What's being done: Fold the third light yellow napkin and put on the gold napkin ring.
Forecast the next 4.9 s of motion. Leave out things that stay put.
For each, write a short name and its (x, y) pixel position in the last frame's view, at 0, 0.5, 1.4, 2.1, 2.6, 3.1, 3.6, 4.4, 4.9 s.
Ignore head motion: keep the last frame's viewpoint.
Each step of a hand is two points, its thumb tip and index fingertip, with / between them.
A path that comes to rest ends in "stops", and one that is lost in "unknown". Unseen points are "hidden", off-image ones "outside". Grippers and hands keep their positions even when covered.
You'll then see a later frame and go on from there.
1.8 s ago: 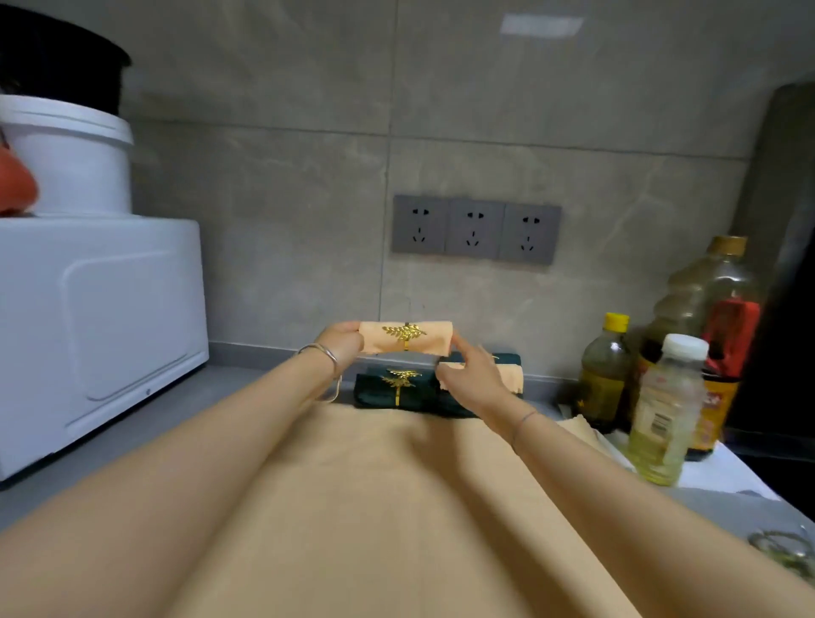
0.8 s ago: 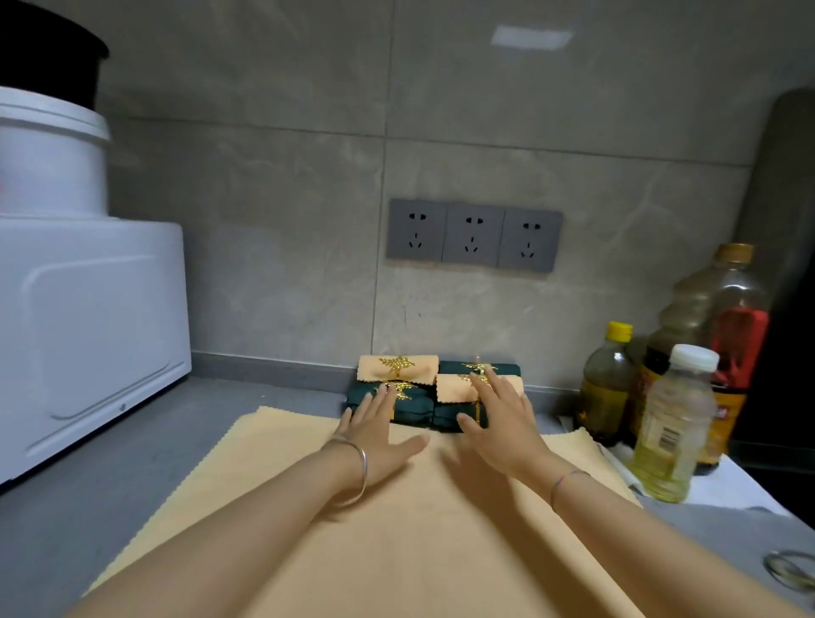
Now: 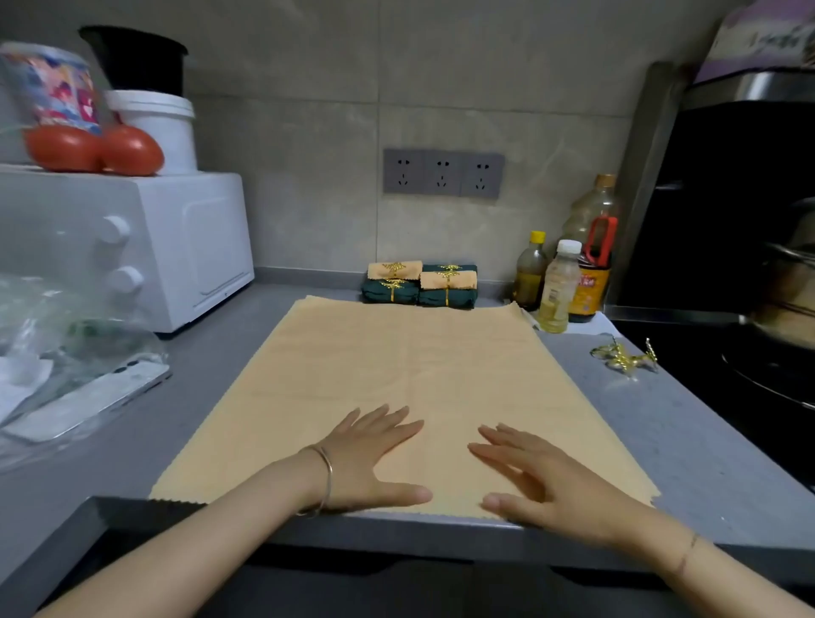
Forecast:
light yellow napkin: (407, 382) (407, 382) (426, 398) (425, 414) (427, 426) (427, 420) (424, 408) (422, 399) (417, 394)
left hand: (426, 492)/(423, 418) (422, 527)/(427, 432) (325, 423)/(267, 393) (347, 336)/(336, 343) (351, 330)/(347, 334) (350, 331)/(350, 322) (402, 393)/(401, 366) (347, 391)/(324, 362) (320, 381)/(294, 360)
right hand: (482, 498)/(463, 440) (482, 508)/(469, 478) (548, 416)/(548, 432) (508, 344)/(511, 348) (497, 348)/(499, 350) (495, 342)/(495, 338) (418, 388)/(406, 375) (508, 402)/(511, 375) (538, 395)/(538, 374)

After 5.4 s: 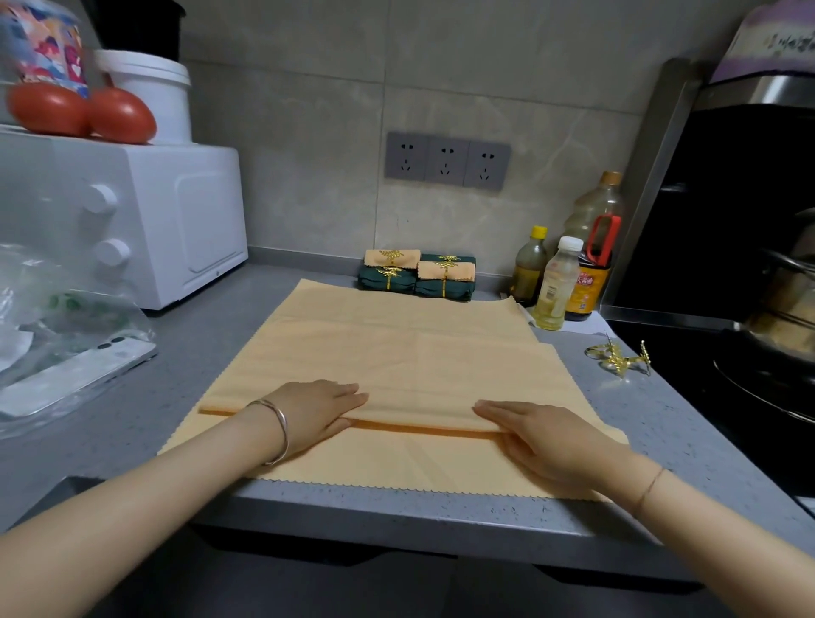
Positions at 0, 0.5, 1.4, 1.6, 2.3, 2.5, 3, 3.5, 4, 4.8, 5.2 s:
left hand: (360, 417)/(373, 389) (342, 379)/(295, 371) (350, 355)/(332, 356) (354, 355)/(374, 336) (422, 373)/(421, 350) (422, 373)/(421, 350) (422, 373)/(421, 352) (422, 373)/(417, 349) (394, 369)/(388, 346) (309, 353)/(281, 336) (384, 349)/(376, 348)
right hand: (497, 427)/(470, 396) (521, 407)/(556, 429) (493, 371)/(500, 373) (494, 371)/(493, 370) (434, 372)/(431, 357) (445, 375)/(445, 353) (531, 381)/(538, 361) (436, 368)/(432, 361) (430, 366)/(425, 350) (425, 366)/(425, 348) (383, 399)/(393, 394)

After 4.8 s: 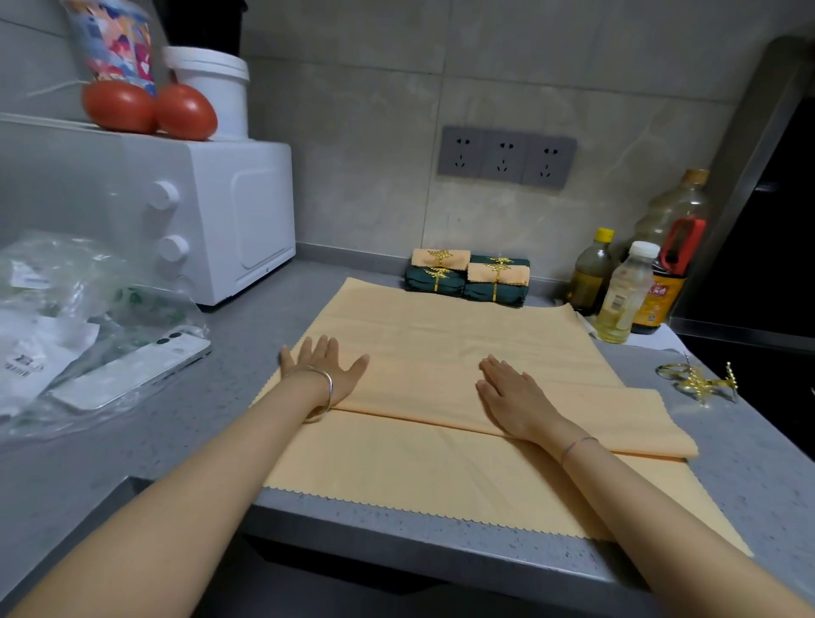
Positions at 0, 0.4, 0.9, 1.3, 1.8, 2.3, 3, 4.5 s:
light yellow napkin: (458, 398) (463, 396) (464, 395) (465, 416) (488, 435) (486, 434) (499, 347) (509, 386)
left hand: (359, 357)/(330, 338) (438, 358)/(428, 356) (444, 361)/(433, 366) (440, 395)/(425, 392) (478, 404)/(483, 372) (517, 424)/(539, 422) (452, 334)/(456, 384) (472, 396)/(461, 406)
right hand: (481, 378)/(479, 358) (441, 415)/(449, 408) (443, 409)/(433, 413) (516, 434)/(509, 436) (544, 495)/(527, 469) (526, 525)/(512, 513) (543, 319)/(529, 324) (546, 395)/(563, 421)

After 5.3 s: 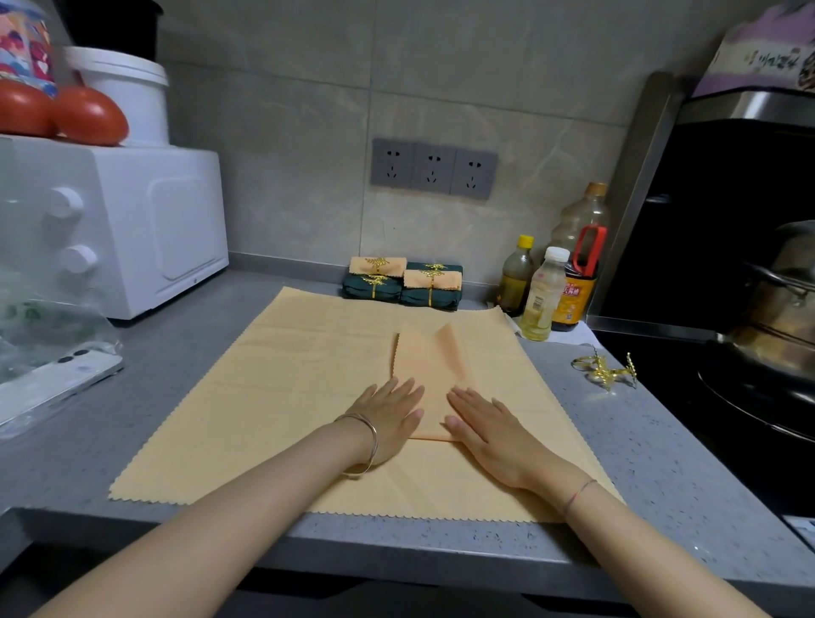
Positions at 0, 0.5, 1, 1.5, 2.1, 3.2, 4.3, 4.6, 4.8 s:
light yellow napkin: (430, 382) (434, 381) (454, 431) (457, 421) (453, 391) (454, 328) (450, 382) (455, 409) (460, 361)
left hand: (417, 407)/(422, 381) (439, 437)/(423, 383) (398, 440)/(438, 413) (405, 425)/(428, 410) (418, 392)/(399, 414) (432, 282)/(427, 290) (409, 373)/(393, 345) (413, 408)/(402, 382) (422, 352)/(413, 328)
right hand: (448, 417)/(446, 389) (466, 427)/(460, 404) (493, 498)/(464, 420) (500, 448)/(483, 429) (487, 390)/(490, 405) (497, 278)/(488, 280) (497, 377)/(504, 350) (497, 413)/(508, 380) (503, 355)/(521, 327)

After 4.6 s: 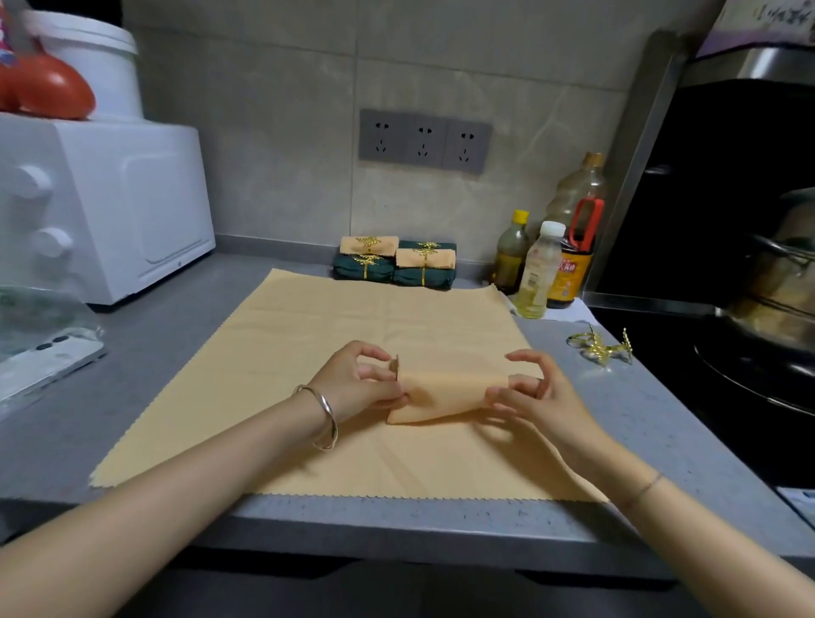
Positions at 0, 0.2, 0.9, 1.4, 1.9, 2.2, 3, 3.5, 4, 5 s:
light yellow napkin: (446, 389) (450, 340) (440, 391) (438, 390) (442, 393) (435, 395) (448, 395) (443, 406) (439, 405) (441, 390)
left hand: (403, 389)/(391, 362) (411, 331)/(401, 306) (394, 415)/(390, 387) (404, 389)/(381, 371) (432, 372)/(432, 349) (429, 375)/(434, 349) (438, 425)/(439, 381) (355, 444)/(394, 422) (387, 408)/(396, 404) (440, 371)/(439, 369)
right hand: (489, 392)/(500, 359) (495, 332)/(513, 304) (482, 387)/(489, 373) (478, 392)/(489, 376) (466, 388)/(475, 361) (449, 381)/(453, 352) (476, 430)/(468, 376) (499, 434)/(474, 414) (485, 427)/(473, 414) (473, 389)/(488, 404)

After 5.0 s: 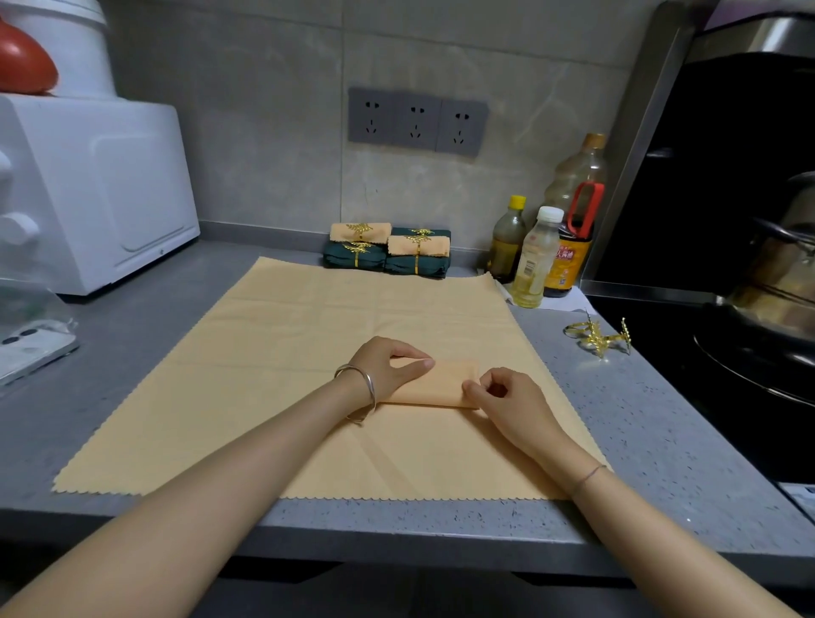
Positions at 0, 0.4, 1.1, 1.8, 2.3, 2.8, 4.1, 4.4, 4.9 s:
light yellow napkin: (433, 384) (430, 384) (427, 394) (426, 394) (426, 384) (435, 383) (466, 346) (489, 351) (440, 324)
gold leaf napkin ring: (596, 342) (596, 342) (596, 342) (596, 342) (596, 342) (596, 342) (596, 342) (600, 342) (544, 323)
left hand: (432, 363)/(431, 362) (430, 363)/(433, 362) (415, 401)/(398, 401) (394, 390)/(394, 384) (392, 370)/(388, 372) (442, 387)/(450, 371) (490, 351)/(479, 332) (515, 355)/(500, 335) (456, 330)/(449, 315)
right hand: (465, 382)/(481, 398) (451, 388)/(442, 360) (445, 410)/(435, 393) (464, 411)/(462, 399) (468, 376)/(478, 379) (462, 376)/(480, 378) (559, 330)/(575, 317) (582, 339)/(605, 334) (537, 328)/(537, 333)

